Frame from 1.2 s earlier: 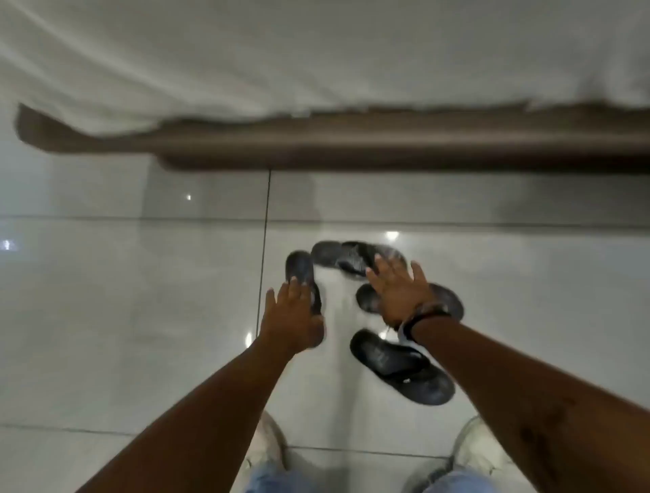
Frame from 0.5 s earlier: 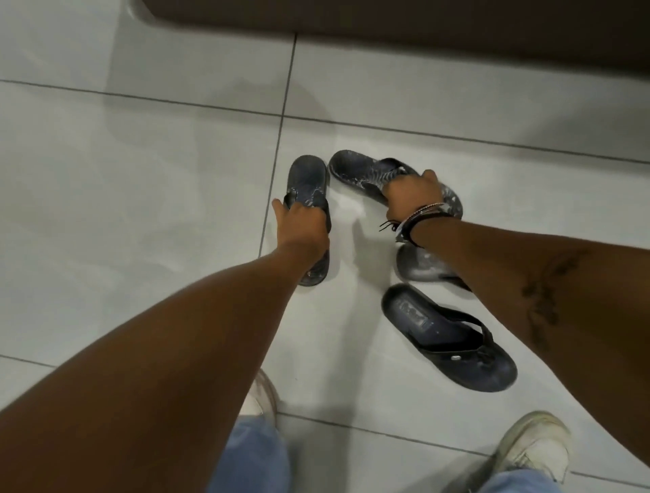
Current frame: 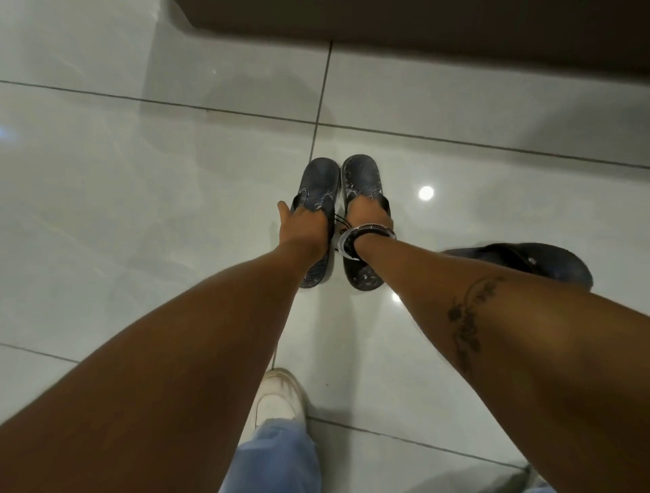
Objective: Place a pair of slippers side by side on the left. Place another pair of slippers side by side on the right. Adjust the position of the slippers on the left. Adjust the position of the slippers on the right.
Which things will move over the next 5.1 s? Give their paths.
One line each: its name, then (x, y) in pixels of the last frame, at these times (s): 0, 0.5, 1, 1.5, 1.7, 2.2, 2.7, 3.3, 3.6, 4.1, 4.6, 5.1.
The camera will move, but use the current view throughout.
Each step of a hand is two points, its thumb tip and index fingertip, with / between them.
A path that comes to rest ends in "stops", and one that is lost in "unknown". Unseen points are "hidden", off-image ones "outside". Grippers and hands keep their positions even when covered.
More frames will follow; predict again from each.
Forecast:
black flip-flop with white pattern: (317, 222) (303, 226) (305, 228) (305, 228) (305, 228) (305, 228) (304, 226) (289, 199) (283, 181) (282, 185) (283, 185) (287, 185)
black flip-flop with white pattern: (364, 222) (353, 231) (355, 232) (355, 232) (355, 232) (355, 232) (355, 232) (331, 207) (320, 199) (327, 196) stops
black flip-flop with heel logo: (467, 345) (467, 345) (471, 343) (470, 291) (497, 273) (514, 269) (513, 260) (513, 260) (513, 260) (513, 260) (513, 260) (514, 269)
black flip-flop with heel logo: (518, 268) (518, 268) (508, 274) (562, 265) (581, 271) (591, 280) (584, 272) (584, 272) (584, 272) (584, 272) (584, 272) (590, 274)
left hand: (320, 230)/(322, 231) (323, 236)/(321, 237) (538, 353)/(507, 354) (525, 307)/(522, 315) (550, 299)/(542, 299) (540, 271)/(531, 281) (340, 220)/(322, 228) (317, 184)/(305, 194) (315, 170)/(296, 180) (319, 169)/(295, 177) (318, 171)/(295, 178) (474, 216)/(452, 183)
right hand: (354, 208)/(351, 214) (359, 228)/(357, 226) (544, 315)/(541, 319) (557, 292)/(548, 299) (574, 273)/(560, 282) (561, 288)/(559, 282) (419, 261)/(408, 234) (392, 257)/(391, 214) (396, 256)/(390, 213) (399, 256)/(389, 213) (401, 254)/(391, 214) (524, 248)/(544, 238)

